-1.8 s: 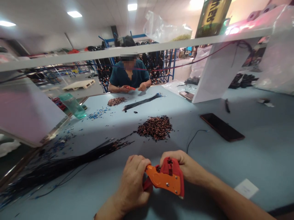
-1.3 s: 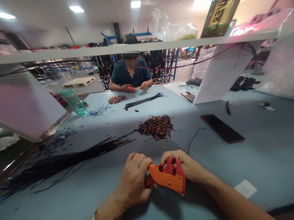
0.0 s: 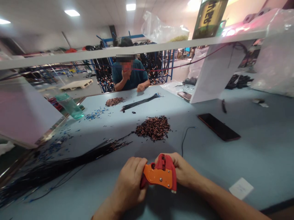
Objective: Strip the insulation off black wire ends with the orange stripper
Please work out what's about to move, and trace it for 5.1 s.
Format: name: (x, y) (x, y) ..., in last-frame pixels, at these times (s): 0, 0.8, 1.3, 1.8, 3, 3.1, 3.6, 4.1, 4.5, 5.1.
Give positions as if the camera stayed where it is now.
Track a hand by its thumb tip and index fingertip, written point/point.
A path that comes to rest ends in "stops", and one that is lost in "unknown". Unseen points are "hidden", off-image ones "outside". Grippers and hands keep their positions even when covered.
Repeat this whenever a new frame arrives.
orange and red wire stripper: (152, 174) (151, 175) (148, 168) (138, 159) (113, 145) (113, 145) (112, 147) (120, 147) (131, 159) (142, 169)
single black wire: (182, 154) (182, 154) (183, 154) (186, 146) (182, 148) (182, 151) (178, 145) (188, 147) (188, 145) (191, 145)
left hand: (143, 177)/(150, 163) (142, 177)/(149, 167) (143, 173)/(147, 173) (140, 162)/(149, 165) (116, 147)/(124, 144) (116, 147)/(124, 144) (117, 148)/(125, 146) (123, 154)/(133, 148) (134, 171)/(145, 158) (135, 194)/(156, 177)
right hand: (156, 172)/(160, 175) (156, 173)/(161, 175) (155, 170)/(162, 173) (163, 154)/(161, 157) (162, 157)/(160, 161) (160, 159)/(159, 163) (154, 143)/(154, 146) (160, 144)/(159, 147) (163, 149)/(164, 154) (166, 150)/(163, 154)

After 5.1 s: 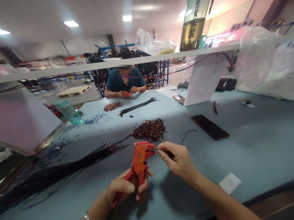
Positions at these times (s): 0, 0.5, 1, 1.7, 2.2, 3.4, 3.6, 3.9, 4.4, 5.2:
orange and red wire stripper: (139, 169) (139, 172) (139, 172) (138, 172) (138, 172) (133, 167) (130, 162) (125, 157) (141, 166) (144, 172)
single black wire: (182, 144) (183, 144) (182, 144) (182, 144) (182, 143) (181, 143) (182, 143) (182, 144) (181, 146) (174, 152)
left hand: (132, 191)/(151, 175) (134, 198)/(153, 173) (135, 196)/(151, 171) (140, 190)/(149, 179) (143, 183)/(146, 183) (139, 176)/(137, 181) (134, 170)/(138, 167) (131, 166)/(136, 157) (139, 172)/(142, 161) (137, 173)/(142, 164)
right hand: (160, 150)/(157, 154) (160, 152)/(156, 155) (159, 152)/(155, 155) (158, 154)/(157, 160) (159, 154)/(158, 160) (160, 149)/(157, 155) (160, 148)/(159, 153) (160, 148)/(157, 150) (158, 148)/(159, 152) (150, 168)/(153, 169)

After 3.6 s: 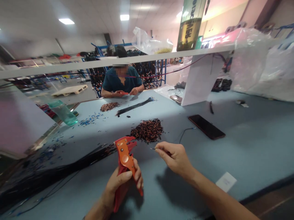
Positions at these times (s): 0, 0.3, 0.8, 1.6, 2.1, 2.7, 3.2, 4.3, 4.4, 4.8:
orange and red wire stripper: (126, 164) (121, 158) (138, 168) (141, 174) (143, 175) (143, 174) (142, 172) (142, 174) (142, 174) (131, 163)
single black wire: (180, 143) (180, 144) (178, 146) (171, 153) (171, 152) (171, 152) (171, 154) (170, 154) (170, 154) (174, 150)
left hand: (130, 172)/(135, 169) (127, 168)/(132, 158) (136, 174)/(139, 162) (134, 175)/(139, 165) (135, 176)/(141, 167) (138, 175)/(142, 161) (137, 173)/(140, 159) (137, 175)/(140, 177) (138, 175)/(140, 178) (135, 166)/(135, 168)
right hand: (158, 149)/(156, 154) (157, 149)/(154, 151) (155, 148)/(156, 153) (147, 170)/(151, 171) (148, 171)/(151, 174) (149, 170)/(150, 176) (150, 170)/(150, 178) (144, 175)/(150, 181) (144, 174)/(149, 181) (152, 157)/(149, 160)

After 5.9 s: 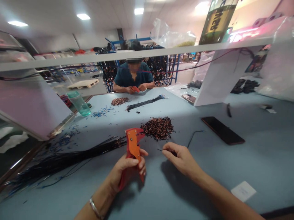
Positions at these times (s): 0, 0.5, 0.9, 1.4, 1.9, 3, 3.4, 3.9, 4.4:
orange and red wire stripper: (133, 153) (144, 165) (146, 166) (146, 167) (146, 169) (145, 165) (138, 158) (138, 160) (153, 173)
single black wire: (188, 147) (185, 145) (186, 144) (187, 145) (187, 145) (186, 145) (189, 143) (187, 145) (179, 148)
left hand: (138, 161)/(147, 154) (145, 181)/(158, 175) (145, 184)/(160, 178) (147, 185)/(160, 179) (151, 180)/(157, 183) (151, 176)/(146, 182) (141, 165)/(145, 167) (148, 171)/(148, 167) (147, 171)/(150, 167)
right hand: (164, 151)/(166, 156) (166, 150)/(167, 155) (167, 150)/(166, 155) (166, 151)/(164, 156) (166, 152)/(165, 158) (167, 151)/(165, 156) (168, 147)/(168, 152) (165, 151)/(166, 157) (160, 164)/(162, 164)

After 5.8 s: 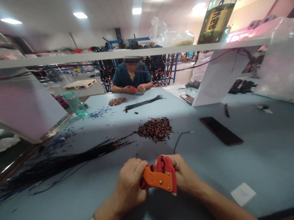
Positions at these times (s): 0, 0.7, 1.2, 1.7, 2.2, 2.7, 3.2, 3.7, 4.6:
orange and red wire stripper: (151, 177) (151, 178) (141, 162) (125, 154) (112, 144) stops
single black wire: (175, 152) (174, 153) (179, 149) (181, 148) (181, 147) (175, 156) (183, 149) (196, 148) (181, 151)
left hand: (146, 177)/(150, 171) (142, 179)/(148, 181) (147, 172)/(146, 172) (123, 150)/(134, 160) (113, 144)/(121, 145) (115, 144)/(119, 146) stops
right hand: (158, 172)/(163, 178) (156, 175)/(163, 177) (160, 158)/(159, 163) (161, 157)/(159, 161) (164, 155)/(159, 158) (153, 165)/(150, 168) (156, 141)/(156, 143) (167, 142)/(167, 145) (153, 143)/(154, 145)

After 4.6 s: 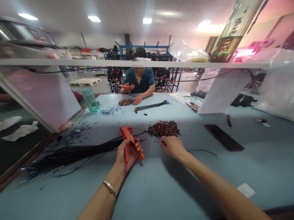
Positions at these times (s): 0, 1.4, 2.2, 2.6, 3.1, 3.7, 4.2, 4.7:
single black wire: (189, 151) (200, 148) (211, 148) (218, 148) (225, 149) (225, 159) (217, 154) (216, 149)
left hand: (133, 138)/(137, 140) (135, 139)/(141, 140) stops
right hand: (163, 142)/(163, 144) (172, 142)/(172, 144) (181, 143)/(182, 145) (184, 139)/(186, 141) (193, 135)/(192, 138) (183, 135)/(184, 132) (179, 133)/(180, 131) (180, 126)/(182, 123)

